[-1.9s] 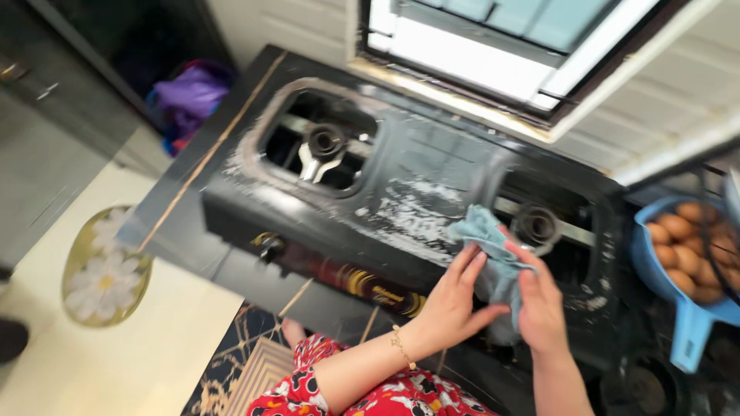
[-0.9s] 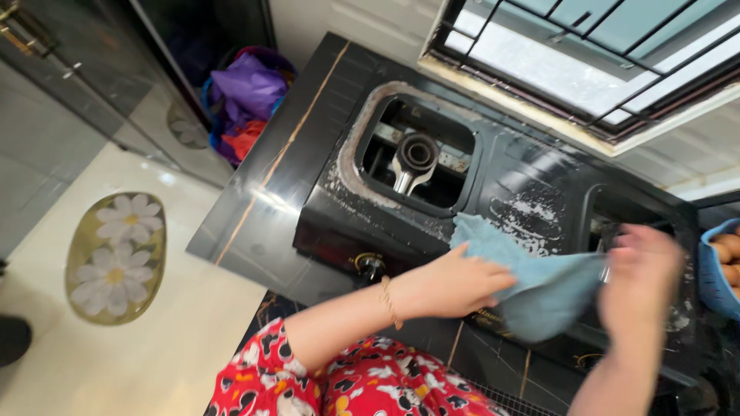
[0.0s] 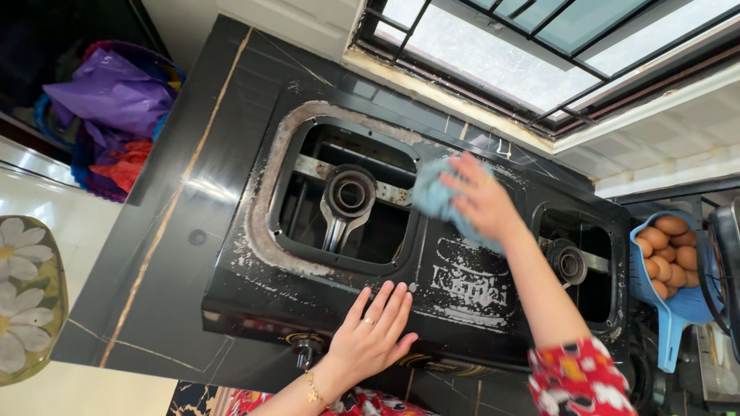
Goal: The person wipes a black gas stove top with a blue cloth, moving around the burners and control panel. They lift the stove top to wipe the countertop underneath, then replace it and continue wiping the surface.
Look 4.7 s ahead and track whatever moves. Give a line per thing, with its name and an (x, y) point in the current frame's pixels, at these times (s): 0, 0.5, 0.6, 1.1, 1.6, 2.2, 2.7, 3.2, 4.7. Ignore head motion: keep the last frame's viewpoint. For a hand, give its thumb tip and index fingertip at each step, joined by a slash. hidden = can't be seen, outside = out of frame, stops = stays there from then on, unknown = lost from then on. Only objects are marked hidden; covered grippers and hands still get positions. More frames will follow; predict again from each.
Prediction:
light blue cloth: (453, 200) (446, 260) (455, 311) (502, 177) (468, 311) (257, 277) (278, 132) (393, 128) (574, 348)
left hand: (412, 336)/(405, 295) (410, 329)/(403, 292) (411, 331)/(403, 292) (406, 326)/(402, 291) (364, 347)/(363, 325) (232, 350)/(194, 334) (257, 305)/(225, 286) (272, 293)/(254, 269) (505, 382)/(514, 344)
right hand: (454, 200)/(444, 176) (435, 297)/(426, 268) (438, 350)/(423, 324) (489, 167)/(489, 146) (443, 331)/(438, 303) (230, 345)/(223, 326) (250, 129)/(265, 123) (377, 105)/(394, 116) (584, 342)/(599, 331)

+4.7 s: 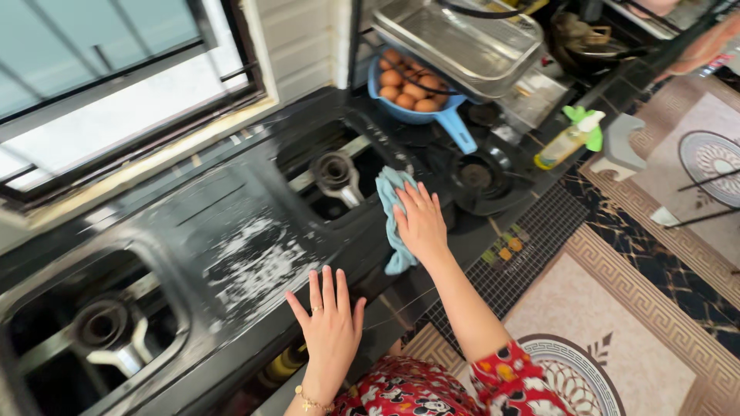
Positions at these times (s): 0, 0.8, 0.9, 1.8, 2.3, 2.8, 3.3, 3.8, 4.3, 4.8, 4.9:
light blue cloth: (397, 217) (424, 202) (423, 189) (260, 156) (339, 118) (406, 179) (281, 290) outside outside outside outside
left hand: (362, 299)/(338, 271) (434, 214)/(411, 187) (430, 211)/(410, 185) (436, 225)/(422, 205) (437, 218)/(416, 195) (429, 231)/(419, 226) (312, 345)/(292, 342) outside outside outside outside
right hand: (395, 208)/(398, 190) (423, 217)/(422, 190) (422, 198)/(417, 172) (210, 152)/(222, 150) (315, 99)/(325, 95) (396, 185)/(391, 163) (262, 316)/(248, 292) outside outside outside outside

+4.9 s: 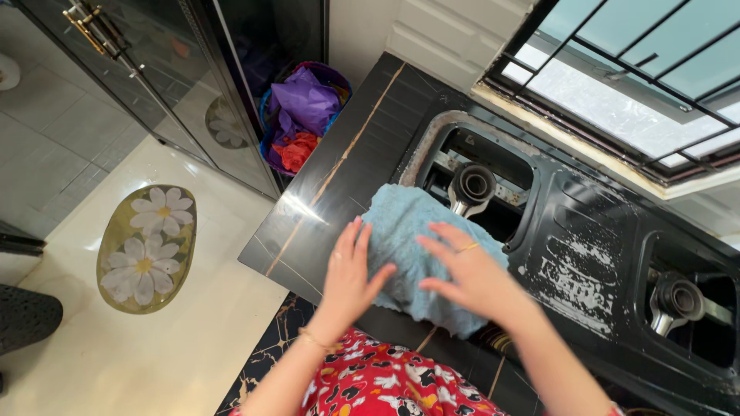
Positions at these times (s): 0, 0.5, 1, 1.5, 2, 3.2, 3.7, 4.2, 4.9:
light blue cloth: (425, 254) (407, 251) (417, 169) (493, 151) (548, 236) (580, 224) (595, 303) (685, 382) (660, 256)
left hand: (394, 266)/(367, 224) (373, 261)/(346, 235) (436, 276)/(435, 247) (448, 268)/(450, 243) (457, 270)/(454, 242) (584, 223)/(578, 191) (574, 344)/(569, 302) outside/(710, 408) (594, 357)/(597, 345)
right hand: (424, 285)/(422, 240) (375, 268)/(356, 241) (406, 126)/(411, 126) (525, 140)/(531, 149) (528, 260)/(552, 233) (588, 211)/(608, 193) (592, 343)/(611, 313) (685, 395)/(708, 373) (654, 219)/(643, 215)

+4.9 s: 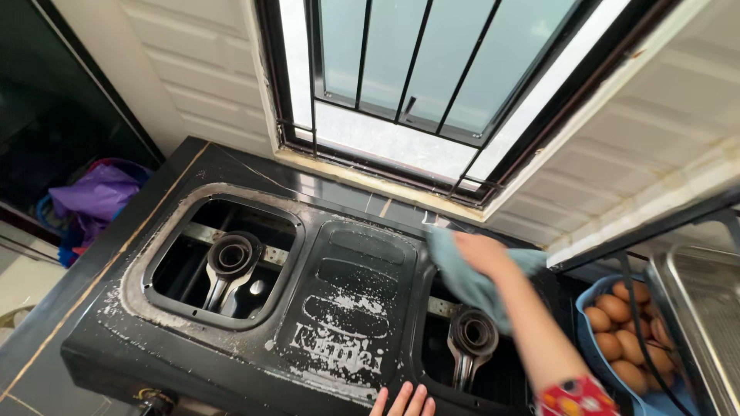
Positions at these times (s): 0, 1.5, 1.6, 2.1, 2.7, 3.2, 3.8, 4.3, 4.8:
light blue cloth: (476, 272) outside outside (285, 387) (271, 409) (341, 347) (327, 341) (364, 264) (376, 242)
left hand: (431, 414)/(428, 398) outside outside outside/(221, 402) (193, 400)/(211, 373) (194, 368)/(225, 294) (312, 347)/(312, 298) (364, 238)/(363, 218) (372, 211)/(360, 219)
right hand: (454, 237)/(453, 234) outside outside outside/(242, 400) outside outside (322, 340)/(343, 301) (370, 234)/(381, 224) (381, 206)/(392, 222)

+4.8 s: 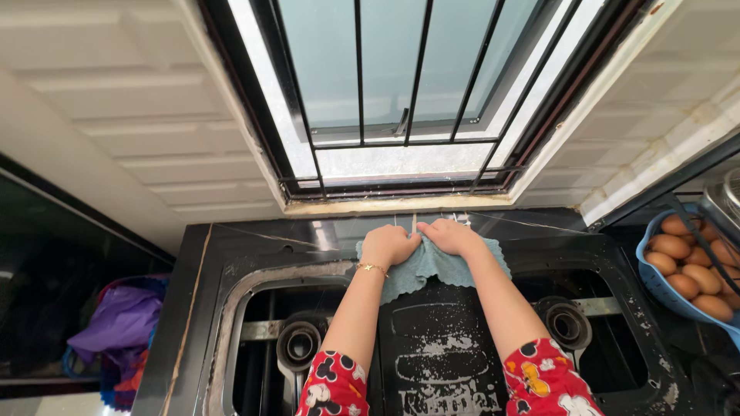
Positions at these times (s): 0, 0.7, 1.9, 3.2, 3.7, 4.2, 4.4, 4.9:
light blue cloth: (428, 263) (426, 303) (614, 362) (554, 221) (496, 224) (575, 230) (612, 240) outside
left hand: (417, 236)/(404, 245) (421, 318)/(409, 285) outside unknown
right hand: (420, 225)/(432, 236) (431, 307)/(442, 274) (609, 329)/(628, 289) (532, 180)/(539, 176) (525, 239)/(489, 230) (566, 221)/(567, 217) (630, 219)/(613, 221) (581, 397)/(553, 355)

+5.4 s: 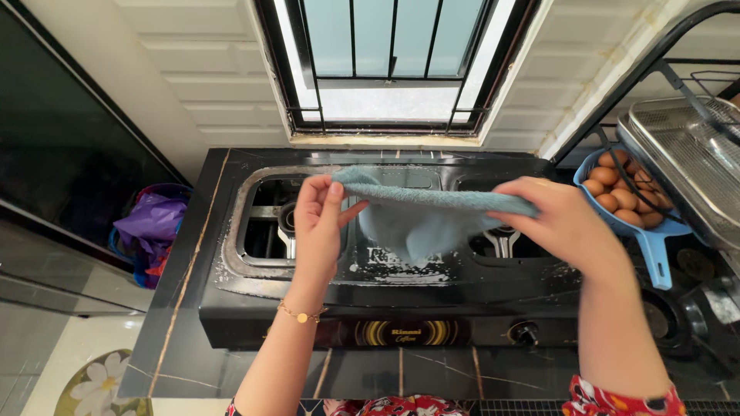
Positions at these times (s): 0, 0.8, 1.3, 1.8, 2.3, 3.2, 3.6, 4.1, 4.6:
light blue cloth: (422, 215) (354, 268) (433, 198) (294, 166) (379, 179) (208, 287) (231, 308) (258, 224) (252, 220)
left hand: (336, 189)/(339, 187) (318, 291)/(308, 260) (294, 282)/(279, 258) (304, 289)/(290, 275) (278, 278)/(269, 262) (186, 340)/(166, 305) (233, 322)/(231, 299) (258, 195)/(252, 172) (251, 199)/(249, 178)
right hand: (495, 217)/(494, 198) (311, 312)/(316, 262) (418, 199)/(426, 175) (249, 157)/(268, 151) (369, 181)/(375, 161) (202, 337)/(201, 298) (258, 276)/(253, 263) (247, 292)/(245, 271) (243, 287)/(246, 273)

